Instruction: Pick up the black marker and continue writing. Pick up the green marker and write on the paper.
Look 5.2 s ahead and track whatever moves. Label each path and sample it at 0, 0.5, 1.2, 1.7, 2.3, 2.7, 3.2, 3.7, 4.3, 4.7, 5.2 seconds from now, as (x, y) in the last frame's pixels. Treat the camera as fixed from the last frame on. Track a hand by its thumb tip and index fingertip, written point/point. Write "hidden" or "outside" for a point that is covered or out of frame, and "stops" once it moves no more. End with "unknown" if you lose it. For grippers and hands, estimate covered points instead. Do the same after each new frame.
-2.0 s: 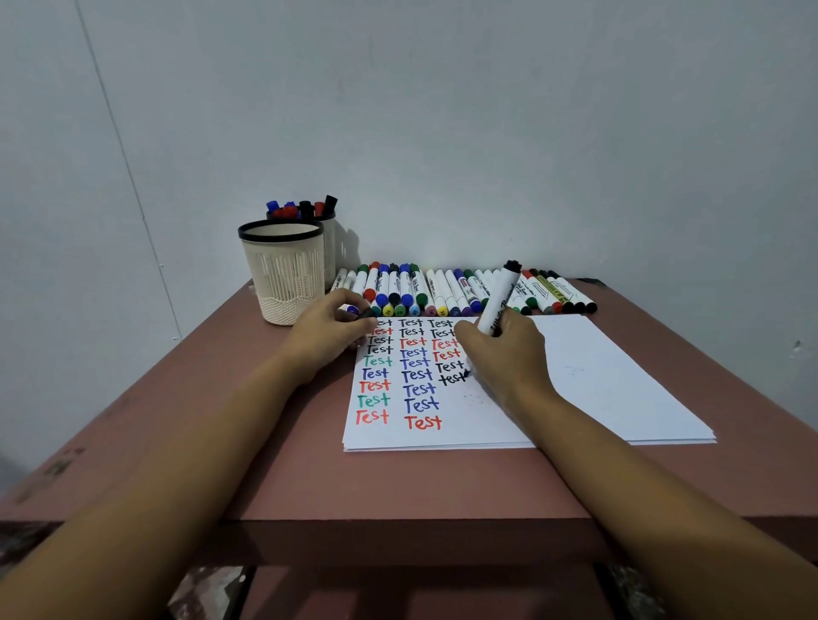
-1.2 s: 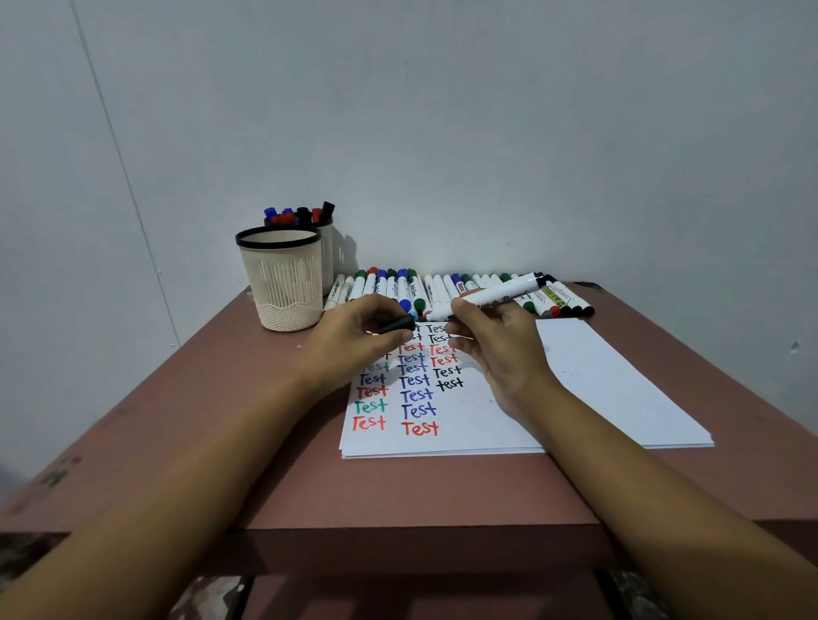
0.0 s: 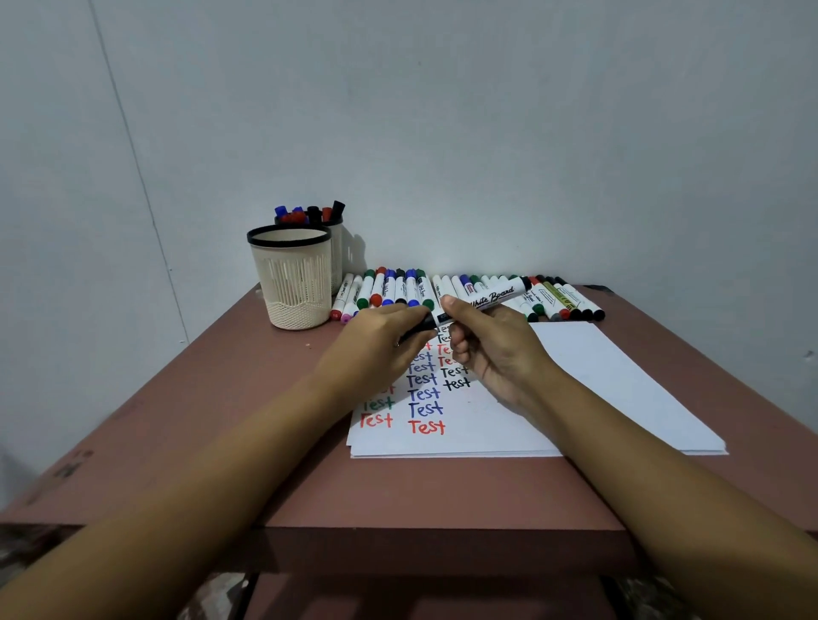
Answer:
black whiteboard marker: (469, 307) (407, 271) (300, 174) (313, 218) stops
green whiteboard marker: (426, 289) (426, 289) (426, 289) (426, 289) (426, 289) (426, 289) (430, 281) (454, 298) (453, 310) (453, 307) (493, 303)
left hand: (433, 333)/(429, 319) (391, 278)/(392, 266) (289, 162)/(283, 135) (312, 191)/(307, 193) (389, 317)/(389, 314) (381, 326)/(383, 320) (382, 326)/(384, 320) (402, 310)/(400, 278) (436, 326)/(423, 323) (441, 322)/(435, 320) (390, 299)/(397, 300)
right hand: (440, 299)/(450, 317) (483, 305)/(475, 305) (452, 338)/(450, 327) (450, 338)/(450, 325) (451, 341)/(452, 331) (435, 290)/(444, 298) (440, 291)/(442, 285) (484, 280)/(479, 285) (442, 296)/(443, 319) (447, 291)/(446, 312) (482, 288)/(480, 295)

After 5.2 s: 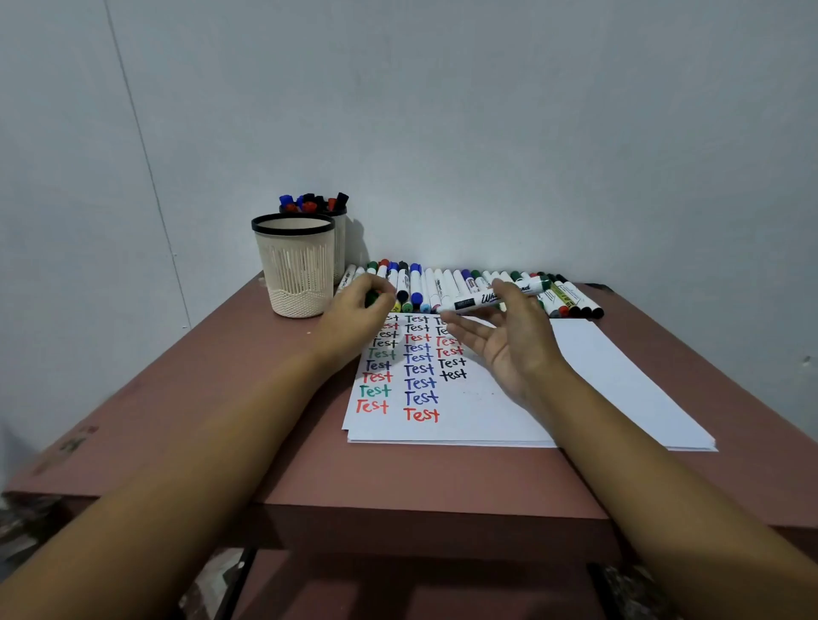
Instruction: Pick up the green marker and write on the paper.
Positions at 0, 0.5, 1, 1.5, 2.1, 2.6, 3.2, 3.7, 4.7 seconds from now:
green whiteboard marker: (492, 297) (502, 318) (487, 326) (484, 330) (489, 327) (494, 325) (498, 323) (498, 322) (502, 288)
left hand: (391, 289)/(397, 291) (363, 303)/(383, 292) (377, 315)/(374, 299) (378, 315)/(376, 300) (380, 313)/(379, 300) (380, 312)/(378, 299) (381, 311)/(380, 298) (380, 311)/(378, 298) (427, 319)/(428, 304)
right hand: (482, 281)/(479, 289) (453, 331)/(469, 339) (449, 340)/(465, 349) (447, 343)/(464, 355) (452, 341)/(464, 351) (457, 335)/(472, 347) (466, 330)/(479, 343) (469, 328)/(483, 340) (465, 284)/(464, 292)

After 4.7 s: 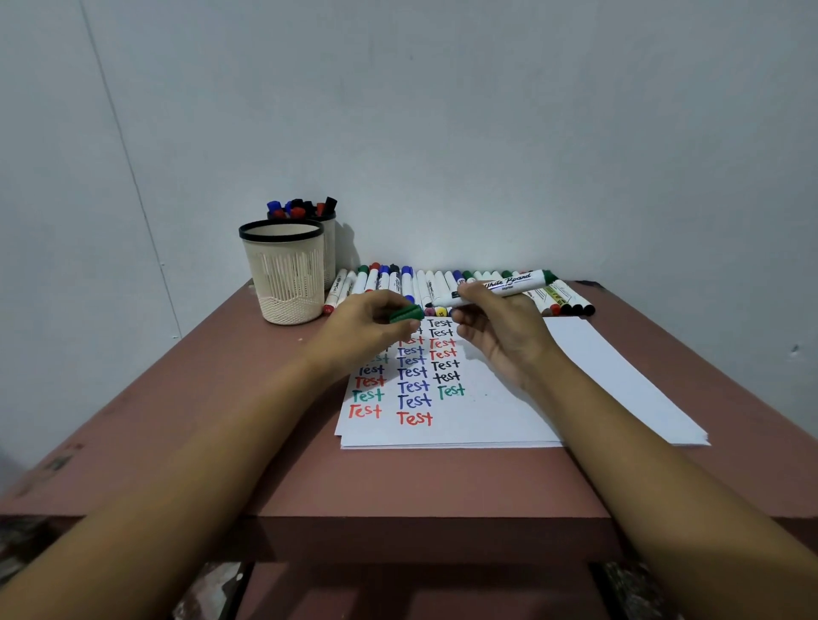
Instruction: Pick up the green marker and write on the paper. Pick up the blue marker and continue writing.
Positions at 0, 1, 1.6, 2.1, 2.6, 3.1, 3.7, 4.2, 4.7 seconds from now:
green whiteboard marker: (492, 289) (471, 303) (438, 278) (330, 185) (291, 173) (313, 208) stops
blue whiteboard marker: (406, 284) (406, 284) (406, 284) (406, 284) (406, 284) (406, 284) (406, 284) (406, 284) (420, 263)
left hand: (418, 322)/(419, 307) (438, 318)/(430, 323) (404, 279)/(405, 276) (312, 165)/(299, 147) (276, 148)/(269, 135) (299, 193)/(302, 186) (368, 324)/(370, 316) (369, 323)/(369, 313) (366, 313)/(368, 298)
right hand: (455, 286)/(455, 294) (446, 293)/(452, 309) (490, 265)/(462, 291) (435, 336)/(437, 318) (434, 337)/(429, 321) (432, 336)/(428, 321) (430, 337)/(430, 330) (412, 301)/(410, 291) (430, 262)/(430, 254)

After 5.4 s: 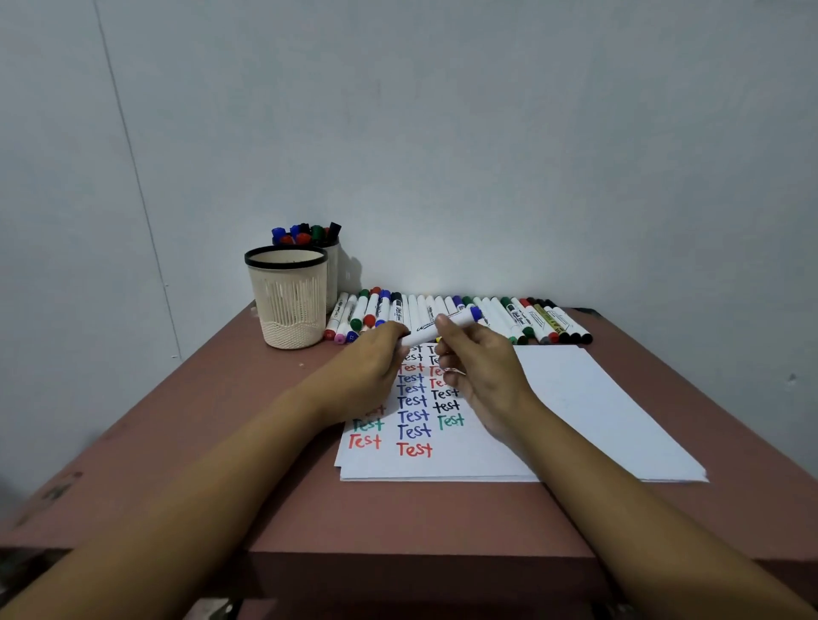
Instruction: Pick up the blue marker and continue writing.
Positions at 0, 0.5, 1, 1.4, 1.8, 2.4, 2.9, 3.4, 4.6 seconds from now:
blue whiteboard marker: (435, 330) (443, 332) (441, 329) (488, 330) (495, 357) (480, 365) (476, 371) (485, 365) (494, 360)
left hand: (411, 342)/(412, 336) (428, 349)/(422, 345) (432, 347)/(406, 359) (361, 314)/(377, 335) (364, 333)/(359, 313) (374, 343)/(360, 332) (377, 346)/(362, 335) stops
right hand: (433, 318)/(431, 335) (433, 322)/(430, 340) (432, 320)/(428, 339) (473, 319)/(473, 326) (442, 349)/(470, 374) (441, 380)/(467, 391) (439, 389)/(470, 398) (450, 377)/(470, 391) (464, 366)/(481, 384)

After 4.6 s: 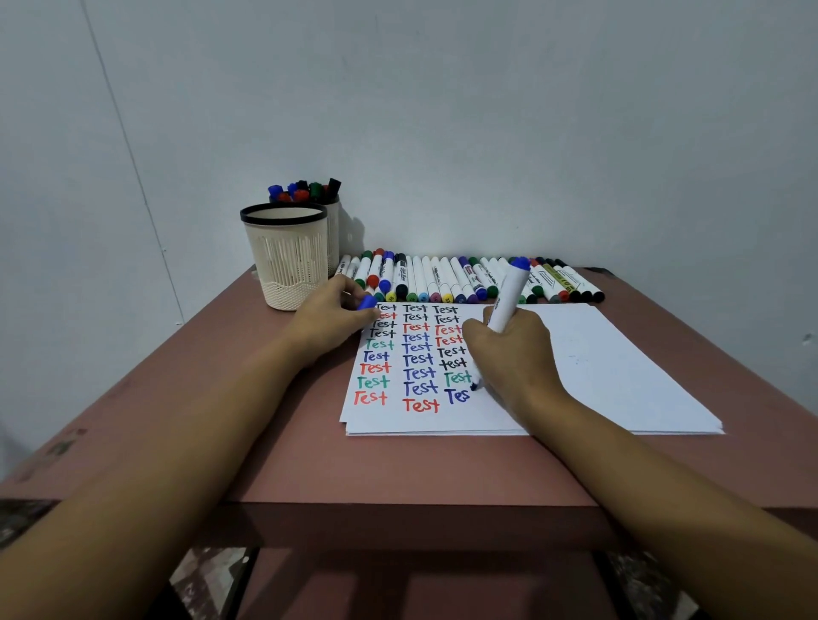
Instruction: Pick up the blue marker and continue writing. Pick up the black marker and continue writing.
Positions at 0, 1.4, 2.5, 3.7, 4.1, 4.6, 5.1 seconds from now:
blue whiteboard marker: (502, 316) (508, 280) (474, 291) (291, 135) (304, 184) (306, 186) (308, 189)
left hand: (382, 308)/(367, 296) (416, 308)/(420, 290) (431, 313)/(423, 310) (279, 97)/(270, 98) (300, 163)/(297, 157) (337, 152)/(342, 149) (371, 306)/(369, 305)
right hand: (471, 322)/(489, 338) (471, 276)/(469, 282) (445, 280)/(445, 303) (443, 322)/(441, 304) (442, 322)/(436, 304) (443, 322)/(436, 307) (442, 325)/(437, 317)

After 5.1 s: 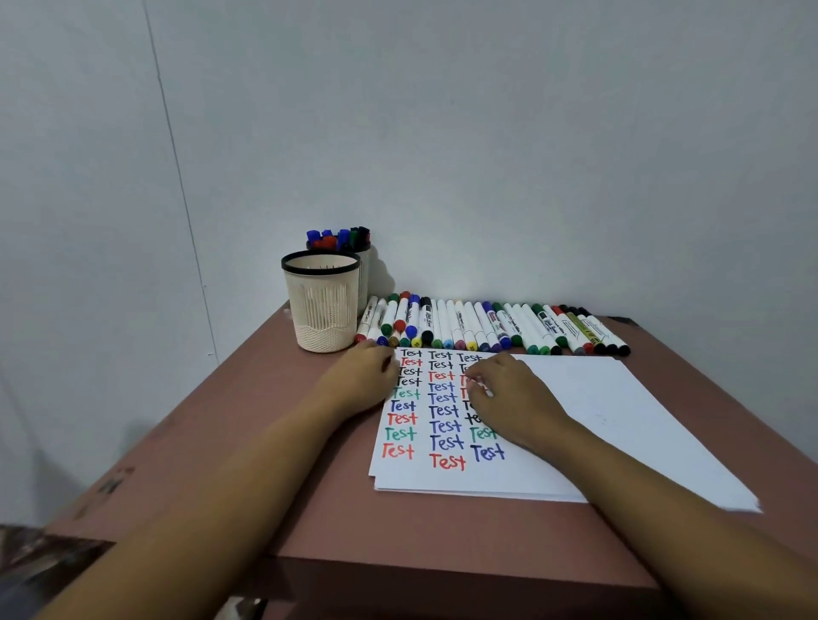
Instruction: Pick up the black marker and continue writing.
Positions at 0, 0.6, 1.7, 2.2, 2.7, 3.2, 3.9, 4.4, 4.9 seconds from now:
black whiteboard marker: (426, 320) (426, 320) (457, 346) (468, 346) (491, 336) (527, 344) (521, 394) stops
left hand: (398, 352)/(395, 350) (398, 352)/(395, 348) (441, 359)/(439, 347) (452, 360)/(440, 365) (433, 330)/(423, 330) (399, 355)/(394, 322) (409, 354)/(395, 335) stops
right hand: (467, 376)/(462, 365) (429, 333)/(432, 329) (488, 319)/(477, 338) (475, 325)/(474, 349) (508, 312)/(499, 327) (494, 338)/(489, 347) (475, 412)/(494, 424) (472, 414)/(490, 426) (475, 416)/(495, 431)

